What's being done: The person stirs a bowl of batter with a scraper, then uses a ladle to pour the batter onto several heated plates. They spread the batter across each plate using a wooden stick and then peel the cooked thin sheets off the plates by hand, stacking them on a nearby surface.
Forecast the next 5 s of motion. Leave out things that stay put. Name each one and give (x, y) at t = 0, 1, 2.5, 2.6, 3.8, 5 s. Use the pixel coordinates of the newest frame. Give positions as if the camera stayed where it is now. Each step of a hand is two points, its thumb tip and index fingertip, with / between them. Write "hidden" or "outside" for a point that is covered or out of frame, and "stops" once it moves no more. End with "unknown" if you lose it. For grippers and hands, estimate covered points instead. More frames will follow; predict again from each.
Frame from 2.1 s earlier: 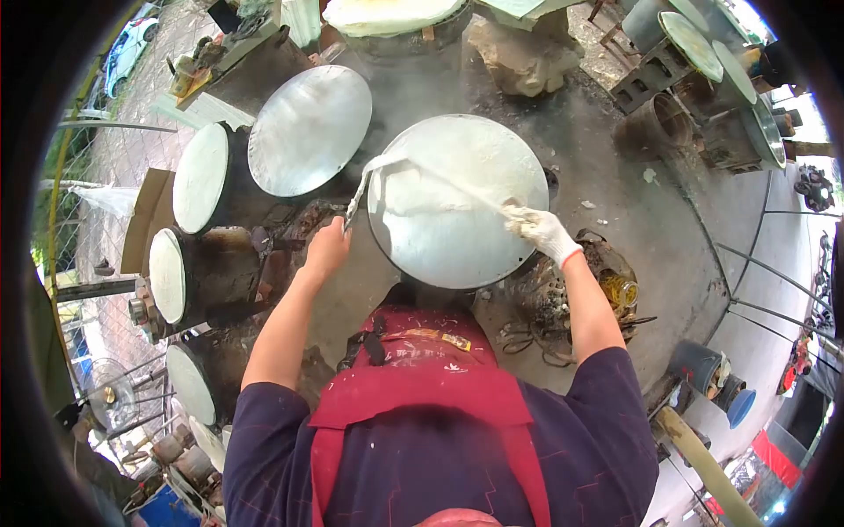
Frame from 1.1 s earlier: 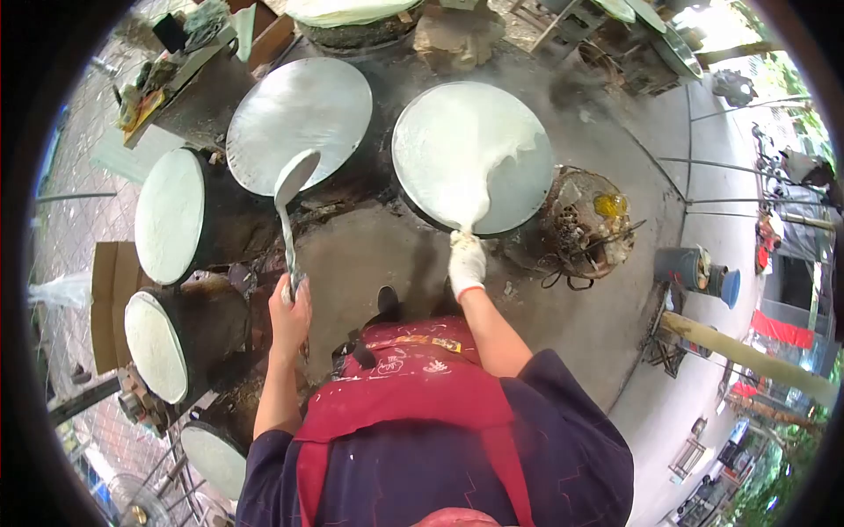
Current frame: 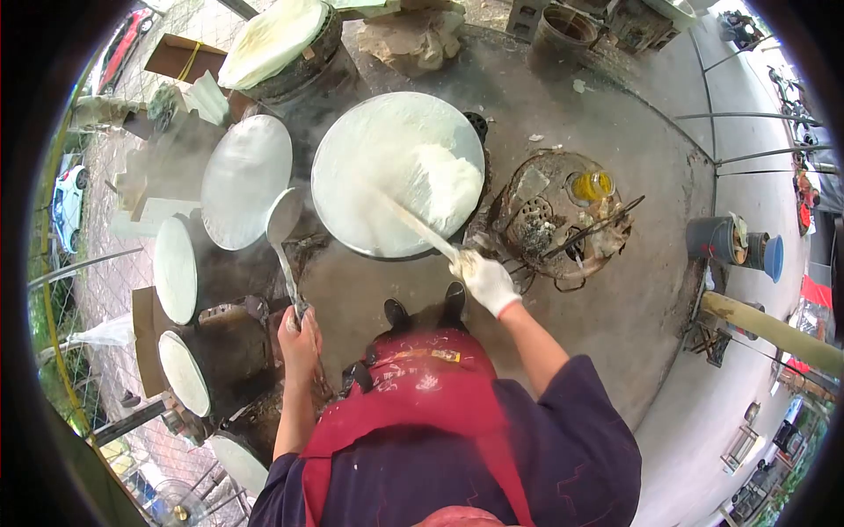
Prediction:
metal ladle: (283, 261) (366, 164) (210, 166) (205, 168) (160, 252) (174, 268)
flat wooden spreading stick: (417, 224) (486, 165) (392, 183) (357, 154) (248, 146) (222, 148)
left hand: (308, 308)/(312, 313) (373, 189)/(374, 196) (208, 180)/(216, 189) (210, 177)/(217, 187) (171, 277)/(172, 279) (186, 288)/(188, 291)
right hand: (465, 253)/(472, 246) (506, 227)/(498, 218) (408, 236)/(410, 223) (378, 224)/(381, 210) (247, 187)/(256, 181) (250, 156)/(251, 157)

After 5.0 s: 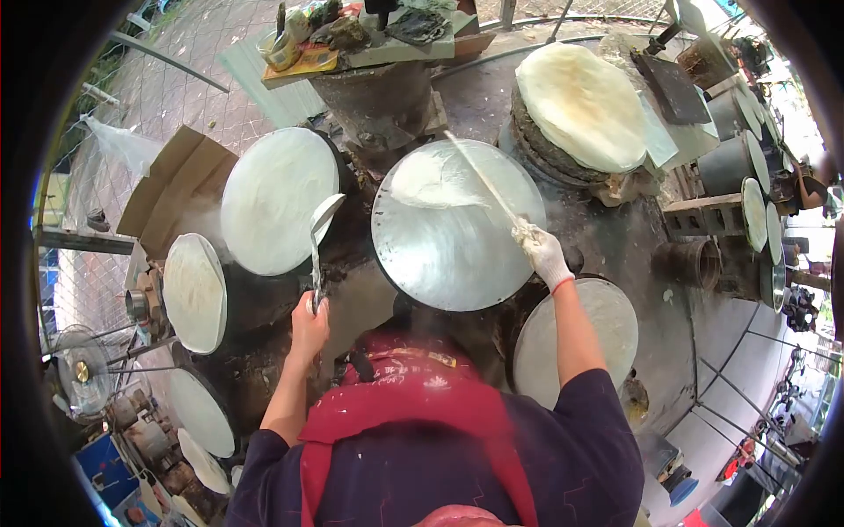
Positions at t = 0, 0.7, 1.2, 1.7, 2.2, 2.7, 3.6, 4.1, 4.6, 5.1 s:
metal ladle: (315, 253) (352, 222) (371, 294) (268, 279) (264, 310) (311, 327) (321, 317) (342, 316) (407, 235) (400, 288)
flat wooden spreading stick: (484, 180) (480, 230) (454, 281) (388, 231) (455, 274) (506, 253) (547, 258) (493, 284) (499, 280) (455, 318)
left hand: (323, 299)/(323, 305) (349, 261)/(340, 261) (351, 333)/(344, 330) (274, 323)/(277, 328) (275, 342)/(281, 347) (323, 364)/(328, 368) (335, 364)/(337, 367) (353, 358)/(355, 361) (412, 258)/(413, 259) (409, 303)/(411, 309)
right hand: (514, 243)/(509, 237) (521, 259)/(517, 246) (508, 314)/(500, 298) (383, 290)/(387, 295) (445, 322)/(452, 327) (504, 310)/(507, 316) (511, 317)/(515, 302) (503, 334)/(497, 333) (505, 332)/(501, 325) (457, 349)/(455, 340)

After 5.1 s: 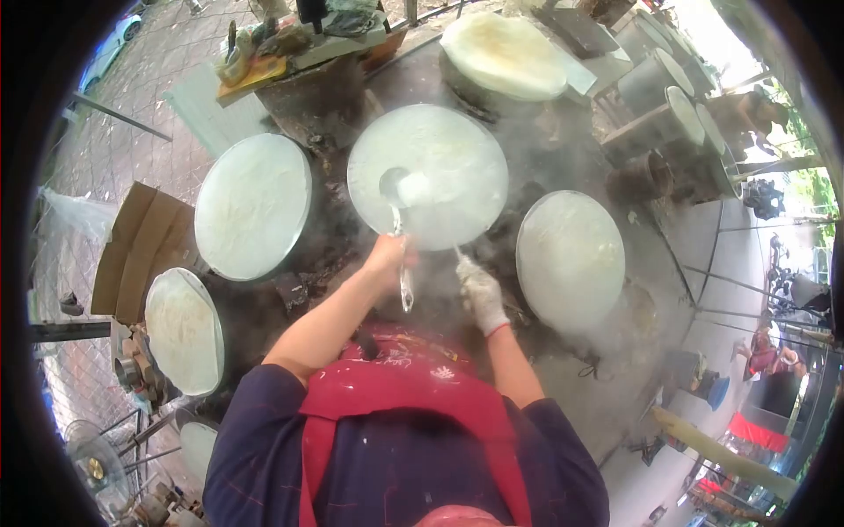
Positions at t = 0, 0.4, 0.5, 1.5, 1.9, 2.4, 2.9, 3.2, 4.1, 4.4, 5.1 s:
metal ladle: (397, 224) (405, 244) (412, 242) (204, 491) outside outside outside outside outside outside outside
flat wooden spreading stick: (455, 244) (477, 227) (433, 231) (195, 372) (168, 423) (135, 439) outside outside outside outside outside
thin round cooked sheet with browned center: (183, 331) (183, 331) (183, 331) (183, 331) (183, 331) (178, 357) outside outside outside outside (246, 526)
left hand: (410, 235)/(413, 241) (421, 250)/(420, 251) (427, 245)/(425, 249) (221, 503)/(228, 500) outside outside outside outside outside outside outside
right hand: (466, 273)/(461, 266) (481, 278)/(475, 270) (464, 287)/(456, 278) (231, 380)/(232, 371) (192, 412)/(177, 394) (142, 411)/(139, 408) outside outside outside outside (223, 523)/(218, 519)

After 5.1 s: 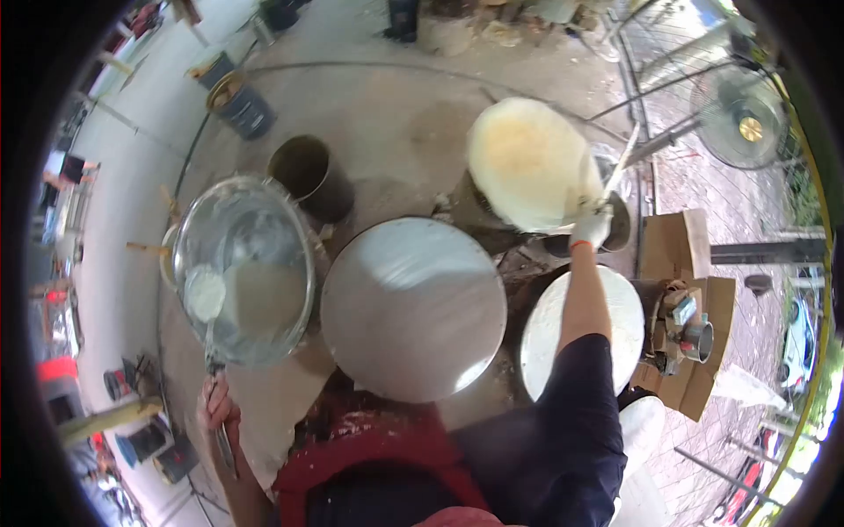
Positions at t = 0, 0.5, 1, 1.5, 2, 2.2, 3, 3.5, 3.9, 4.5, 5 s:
metal ladle: (211, 347) (219, 320) (261, 303) (217, 406) (82, 371) (118, 336) (430, 349) (292, 279) (248, 315) (259, 358) (264, 377)
flat wooden spreading stick: (621, 163) (328, 335) (250, 349) (243, 425) (197, 415) (245, 382) (471, 345) (465, 326) (473, 317) (403, 297) (426, 308)
left hand: (203, 380)/(209, 382) (216, 342)/(217, 344) (256, 317)/(254, 317) (214, 405)/(215, 415) (89, 382)/(99, 390) (116, 332)/(126, 342) (432, 360)/(432, 362) (305, 326)/(305, 329) (253, 352)/(258, 358) (273, 389)/(275, 398) (281, 409)/(286, 415)
right hand: (589, 202)/(597, 202) (336, 386)/(347, 371) (247, 373)/(244, 381) (261, 478)/(264, 465) (244, 488)/(246, 476) (267, 461)/(278, 444) (451, 416)/(472, 402) (440, 386)/(450, 377) (457, 379)/(464, 367) (442, 364)/(435, 353) (470, 335)/(460, 319)

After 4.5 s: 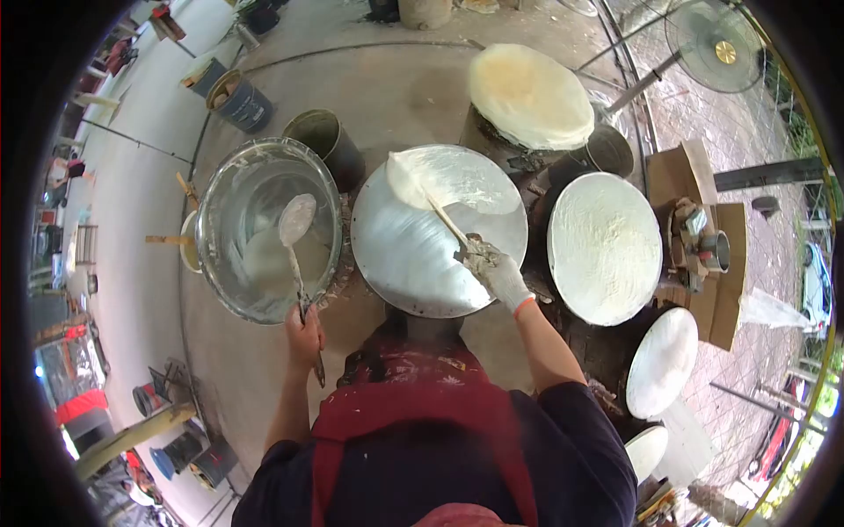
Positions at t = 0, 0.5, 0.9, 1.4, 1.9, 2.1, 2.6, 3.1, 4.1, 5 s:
metal ladle: (297, 274) (301, 300) (310, 295) (345, 265) (340, 318) (263, 316) hidden hidden (325, 377) (399, 237)
flat wooden spreading stick: (433, 202) (455, 211) (427, 189) (413, 226) (416, 262) (357, 248) (423, 274) (471, 291) (452, 221) (473, 268)
left hand: (311, 305)/(313, 315) (319, 332)/(324, 339) (323, 316)/(323, 322) (347, 302)/(337, 304) (337, 352)/(335, 355) (278, 347)/(285, 349) (128, 506)/(135, 511) unknown
right hand: (477, 261)/(469, 254) (499, 230)/(488, 218) (495, 216)/(484, 206) (484, 242)/(474, 235) (424, 337)/(415, 330) (364, 302)/(364, 309) (422, 330)/(424, 331) (477, 335)/(480, 335) (494, 292)/(500, 267) (493, 322)/(495, 307)

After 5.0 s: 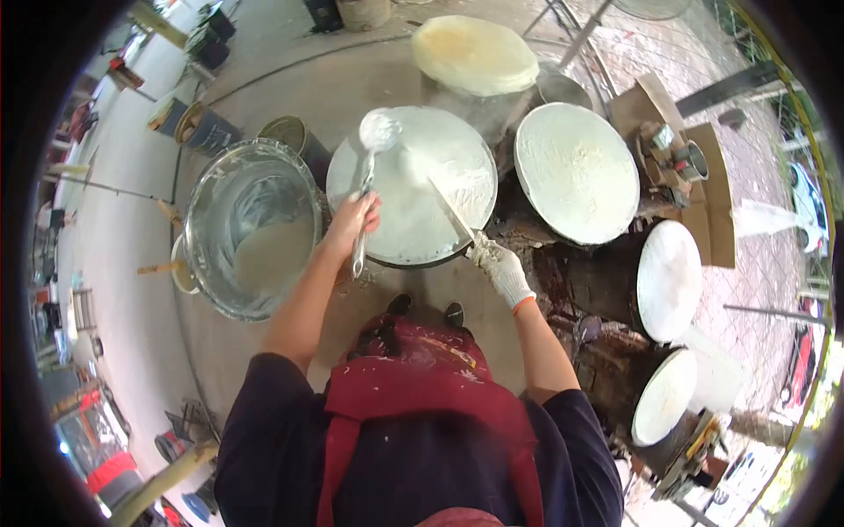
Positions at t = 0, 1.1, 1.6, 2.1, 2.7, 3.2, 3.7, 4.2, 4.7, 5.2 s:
metal ladle: (368, 178) (480, 235) (713, 337) (700, 283) (689, 222) (683, 218) (677, 237) (661, 240) (653, 258) (680, 246)
flat wooden spreading stick: (448, 204) (482, 272) (667, 387) (691, 329) (695, 280) (694, 293) (691, 271) (677, 277) (673, 281) (679, 269)
left hand: (373, 191)/(378, 203) (446, 238)/(461, 258) (711, 336)/(702, 344) (694, 295)/(690, 286) (678, 236)/(675, 239) (675, 238)/(672, 241) (671, 259)/(668, 263) (654, 262)/(651, 265) (641, 268)/(639, 264) (668, 265)/(664, 259)
right hand: (481, 252)/(479, 240) (484, 331)/(488, 315) (631, 423)/(636, 415) (668, 348)/(665, 349) (678, 313)/(678, 310) (677, 329)/(676, 326) (686, 317)/(684, 311) (683, 322)/(680, 314) (679, 326)/(676, 320) (662, 287)/(656, 286)

